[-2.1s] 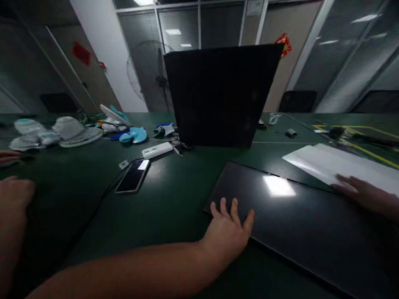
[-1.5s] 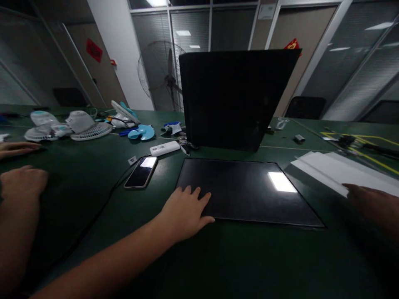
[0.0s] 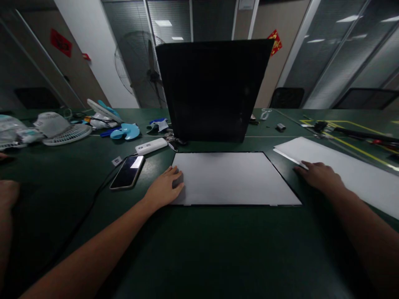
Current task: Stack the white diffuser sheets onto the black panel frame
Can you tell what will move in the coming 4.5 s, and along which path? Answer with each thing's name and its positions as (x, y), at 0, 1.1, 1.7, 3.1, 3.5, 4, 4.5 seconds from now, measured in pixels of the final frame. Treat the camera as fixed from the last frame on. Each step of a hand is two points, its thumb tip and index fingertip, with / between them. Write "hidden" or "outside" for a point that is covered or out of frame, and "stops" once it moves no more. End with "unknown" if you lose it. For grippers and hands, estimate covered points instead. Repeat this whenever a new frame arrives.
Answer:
matte white diffuser sheet: (346, 169) (271, 176) (238, 178) (228, 177) (228, 177) (228, 177) hidden
matte white diffuser sheet: hidden (331, 166) (331, 166) hidden (338, 170) (273, 171) (235, 178)
left hand: (182, 184)/(182, 173) (182, 174)/(181, 171) (181, 182)/(180, 169) stops
right hand: (295, 165)/(302, 162) (239, 193)/(234, 194) (254, 177)/(254, 175) unknown

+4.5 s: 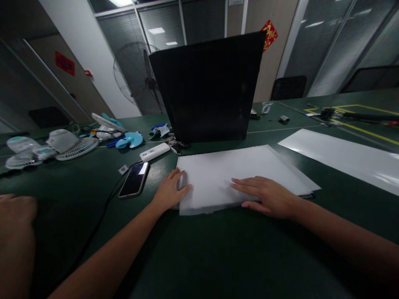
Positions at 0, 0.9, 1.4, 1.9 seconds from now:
glossy white sheet: (346, 155) (358, 164) (359, 164) (366, 165)
left hand: (189, 184)/(183, 172) (194, 198)/(187, 173) (188, 189)/(187, 174) (188, 184)/(185, 173)
right hand: (245, 202)/(231, 185) (307, 156)/(313, 160) (309, 156)/(316, 156) (317, 147)/(321, 144)

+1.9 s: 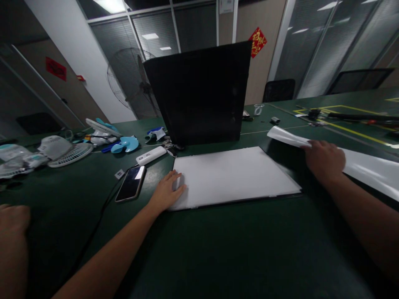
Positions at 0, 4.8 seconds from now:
glossy white sheet: (346, 161) (326, 168)
left hand: (185, 186)/(182, 175) (289, 185)/(287, 184)
right hand: (304, 146)/(308, 143) (347, 198)/(334, 170)

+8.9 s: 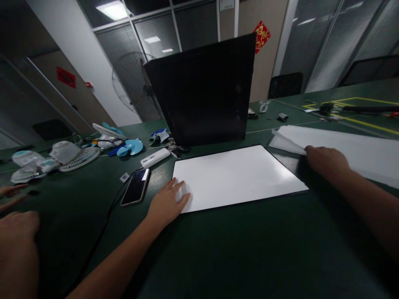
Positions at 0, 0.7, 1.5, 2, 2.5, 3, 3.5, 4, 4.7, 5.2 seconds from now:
matte white diffuser sheet: hidden (335, 145) (335, 145) (335, 145) (348, 149) (356, 152) (273, 170) (241, 176) (230, 177) (227, 178)
matte white diffuser sheet: (346, 150) (247, 172) (231, 175) (229, 176) (227, 178) (227, 178) (227, 178) hidden hidden hidden
left hand: (189, 194)/(183, 182) (185, 188)/(184, 181) (177, 196)/(185, 180) (183, 189)/(178, 179) (180, 189)/(175, 178) (180, 189)/(176, 179) (180, 187)/(176, 178) (180, 187)/(177, 179) (182, 191)/(176, 178) (179, 190)/(176, 178)
right hand: (311, 155)/(309, 155) (245, 203)/(234, 189) (285, 156)/(286, 155) (279, 158)/(281, 157) (296, 153)/(299, 144) (308, 151)/(308, 151) (246, 195)/(240, 191) (272, 160)/(276, 157) (263, 165)/(265, 158) (276, 159)/(275, 154)

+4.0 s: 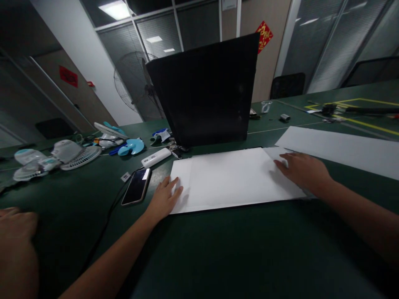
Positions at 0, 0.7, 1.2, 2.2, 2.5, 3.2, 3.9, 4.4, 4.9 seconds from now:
matte white diffuser sheet: (346, 149) (346, 149) (346, 149) (334, 168) (276, 172) (260, 170) (248, 176) (251, 175) (237, 177)
matte white diffuser sheet: (243, 177) (231, 178) (229, 179) (225, 178) (225, 178) hidden hidden hidden hidden
right hand: (275, 161)/(279, 158) (265, 166)/(267, 159) (278, 160)/(278, 155) (277, 164)/(277, 164) (248, 198)/(243, 194) (254, 206)/(242, 199) (283, 159)/(294, 159) (286, 154)/(297, 157) (272, 160)/(281, 158)

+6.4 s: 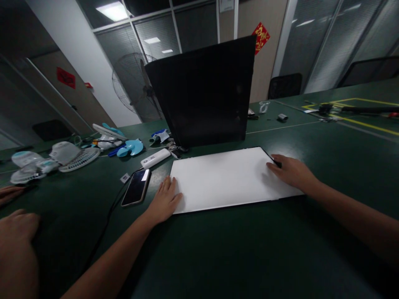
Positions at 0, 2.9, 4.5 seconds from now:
black panel frame: hidden (320, 202) (309, 187)
matte white diffuser sheet: (229, 178) (353, 167) (347, 149)
left hand: (182, 193)/(175, 180) (284, 190)/(301, 182) (278, 205)/(291, 196)
right hand: (268, 164)/(271, 158) (345, 208)/(327, 181) (320, 164)/(309, 156)

